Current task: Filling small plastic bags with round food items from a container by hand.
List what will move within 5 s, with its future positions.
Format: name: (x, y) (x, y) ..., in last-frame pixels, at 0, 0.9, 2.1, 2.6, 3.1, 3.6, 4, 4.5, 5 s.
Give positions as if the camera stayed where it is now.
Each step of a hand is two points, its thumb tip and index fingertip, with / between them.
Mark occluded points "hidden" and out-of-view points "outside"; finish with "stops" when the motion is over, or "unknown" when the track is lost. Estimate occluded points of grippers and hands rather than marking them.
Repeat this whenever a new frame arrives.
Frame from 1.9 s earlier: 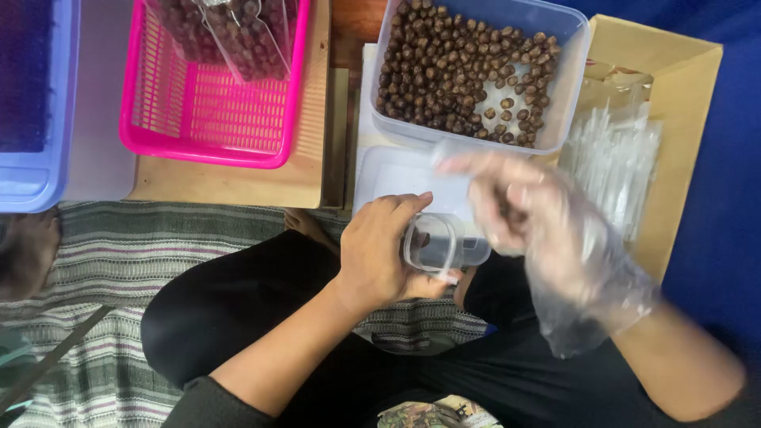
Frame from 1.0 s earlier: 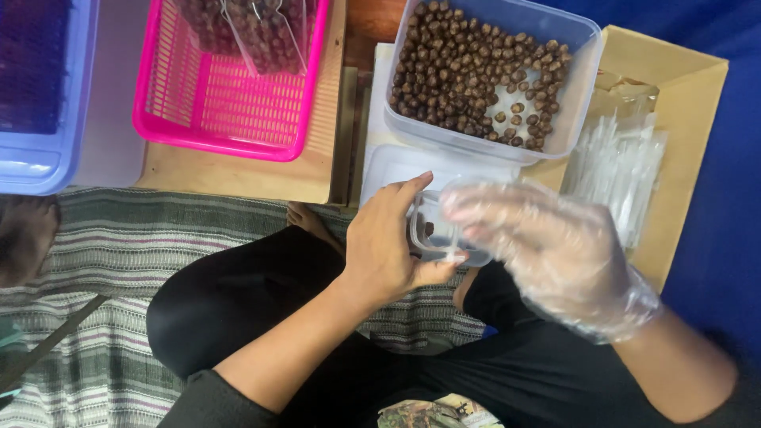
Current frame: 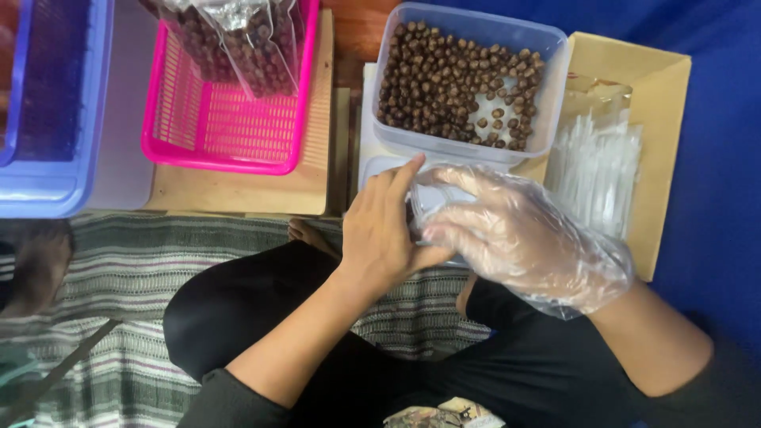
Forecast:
small clear zip bag: (428, 212) (443, 238) (441, 176) (438, 169) (447, 166) (435, 178) (440, 199) (438, 195) (442, 191)
left hand: (455, 251)/(415, 159) (427, 265)/(405, 200) (441, 200)/(427, 172) (436, 192)/(419, 145) (445, 192)/(442, 178) (448, 200)/(444, 182) (421, 181)/(448, 199) (436, 199)/(441, 181) (440, 201)/(443, 179)
right hand: (432, 229)/(429, 223) (468, 275)/(439, 228) (469, 185)/(451, 173) (491, 181)/(467, 166) (487, 167)/(485, 147) (484, 188)/(463, 169) (480, 196)/(462, 193) (475, 198)/(462, 187) (475, 200)/(450, 173)

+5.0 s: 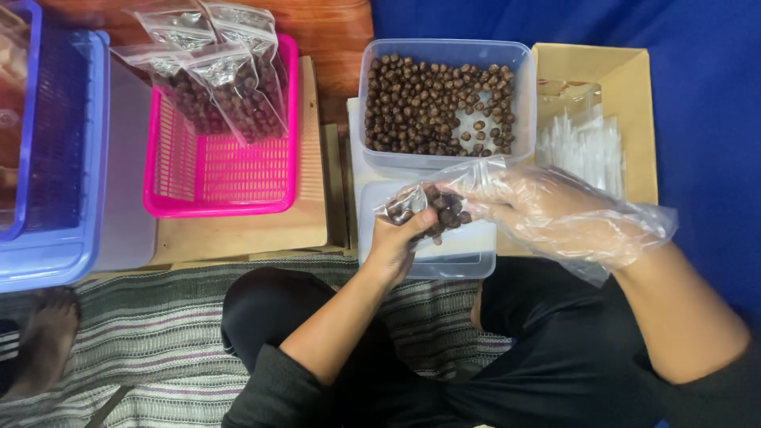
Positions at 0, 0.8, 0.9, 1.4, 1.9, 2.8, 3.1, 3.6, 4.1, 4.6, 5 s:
small clear zip bag: (435, 202) (428, 187) (429, 186) (430, 182) (428, 184) (450, 177) (460, 172) (411, 203) (397, 186) (405, 187) (406, 188)
left hand: (435, 213)/(435, 192) (433, 209)/(429, 180) (432, 212)/(425, 179) (434, 210)/(432, 177) (437, 212)/(425, 180) (457, 238)/(458, 209) (418, 215)/(389, 162) (443, 217)/(407, 154) (434, 193)/(382, 145) (431, 198)/(392, 149) (429, 201)/(392, 151)
right hand: (467, 204)/(439, 183) (461, 186)/(439, 162) (461, 188)/(438, 170) (466, 191)/(449, 170) (470, 184)/(444, 157) (493, 168)/(468, 166) (489, 163)/(474, 147) (426, 186)/(422, 163) (443, 142)/(437, 123) (429, 151)/(429, 128) (424, 123)/(425, 121)

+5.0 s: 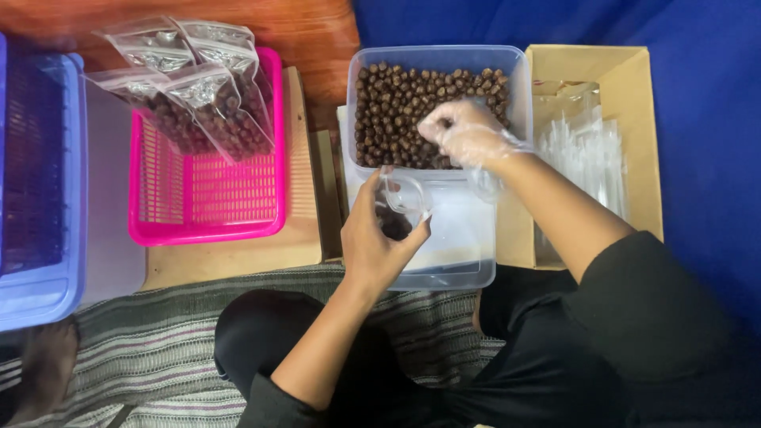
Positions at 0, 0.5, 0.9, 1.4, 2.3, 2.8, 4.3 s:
small clear zip bag: (401, 207) (403, 205) (396, 198) (402, 197) (383, 190) (380, 191) (415, 206)
handful of brown balls: (445, 122) (443, 118) (435, 134) (425, 165) hidden hidden hidden
left hand: (425, 220)/(385, 169) (429, 220)/(391, 170) (426, 207)/(376, 163) (432, 202)/(386, 163) (408, 196)/(364, 161) (402, 199)/(356, 161) (445, 221)/(405, 167)
right hand: (419, 133)/(420, 130) (446, 87)/(429, 96) (443, 115)/(416, 116) (425, 163)/(402, 161) (448, 130)/(437, 117) (431, 161)/(442, 145) (428, 191)/(420, 181)

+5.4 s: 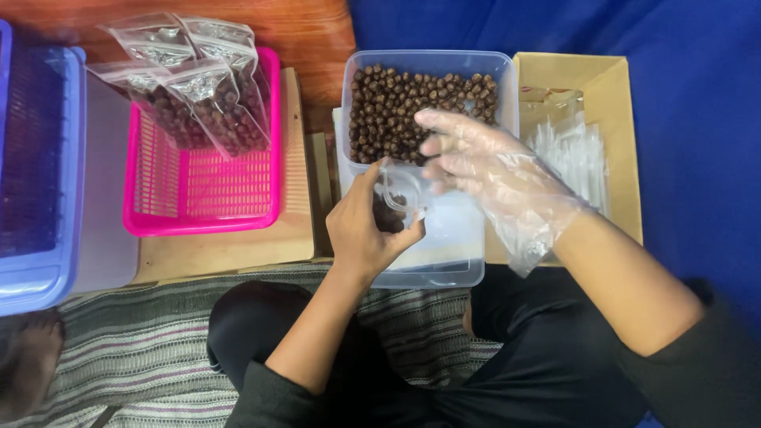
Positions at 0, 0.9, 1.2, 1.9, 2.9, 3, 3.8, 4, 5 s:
small clear zip bag: (397, 200) (389, 197) (386, 195) (385, 195) (393, 208) (394, 212) (397, 214) (398, 215) (384, 198)
left hand: (420, 209)/(386, 162) (414, 209)/(372, 161) (412, 204)/(370, 160) (409, 202)/(368, 159) (419, 218)/(383, 174) (416, 222)/(384, 176) (415, 228)/(385, 178) (419, 220)/(392, 187) (417, 210)/(365, 158)
right hand: (443, 164)/(422, 116) (438, 124)/(442, 84) (441, 152)/(463, 125) (431, 144)/(430, 140) (385, 211)/(388, 191) (388, 229)/(390, 198) (448, 196)/(384, 185) (429, 183)/(375, 175) (413, 146)/(406, 111)

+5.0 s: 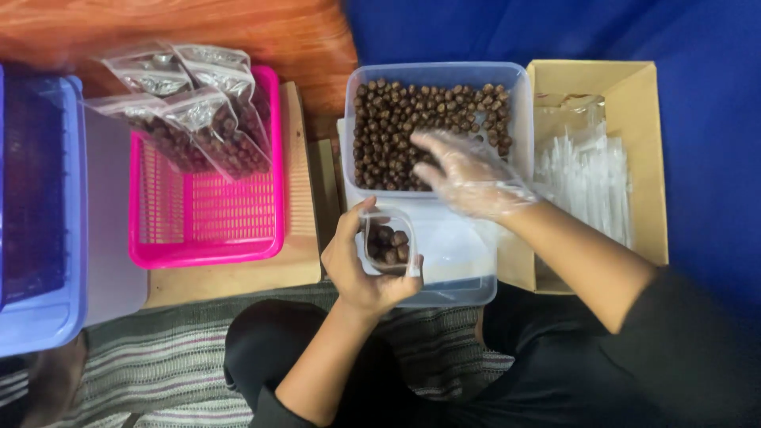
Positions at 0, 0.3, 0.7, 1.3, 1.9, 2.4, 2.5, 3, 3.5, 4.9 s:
small clear zip bag: (388, 243) (379, 238) (386, 231) (399, 226) (430, 259) (416, 275) (415, 274) (410, 260) (404, 255) (413, 254)
left hand: (423, 254)/(366, 200) (410, 250)/(358, 195) (413, 243)/(366, 192) (429, 234)/(386, 191) (458, 274)/(424, 216) (457, 283)/(417, 243) (455, 280)/(412, 256) (443, 274)/(400, 220) (432, 263)/(391, 215) (442, 264)/(401, 214)
right hand: (418, 169)/(411, 131) (410, 177)/(419, 135) (428, 160)/(426, 158) (403, 181)/(401, 188) (456, 244)/(417, 184) (415, 267)/(387, 221) (411, 268)/(386, 224) (422, 262)/(405, 208) (438, 271)/(408, 248) (420, 272)/(405, 259)

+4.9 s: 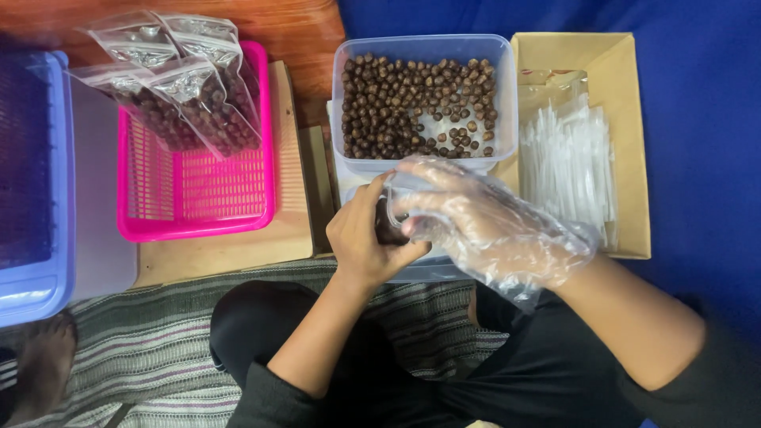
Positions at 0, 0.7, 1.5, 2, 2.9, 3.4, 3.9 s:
small clear zip bag: (401, 214) (401, 213) (410, 218) (398, 210) (337, 181) (347, 175) (348, 185)
left hand: (430, 224)/(389, 175) (441, 247)/(421, 192) (434, 228)/(424, 188) (433, 221)/(419, 189) (380, 173)/(354, 153) (374, 175)/(348, 153) (372, 186)/(348, 159)
right hand: (408, 228)/(393, 219) (422, 220)/(405, 208) (437, 198)/(414, 177) (450, 143)/(453, 129) (355, 120)/(354, 89) (358, 129)/(358, 100) (405, 147)/(392, 144)

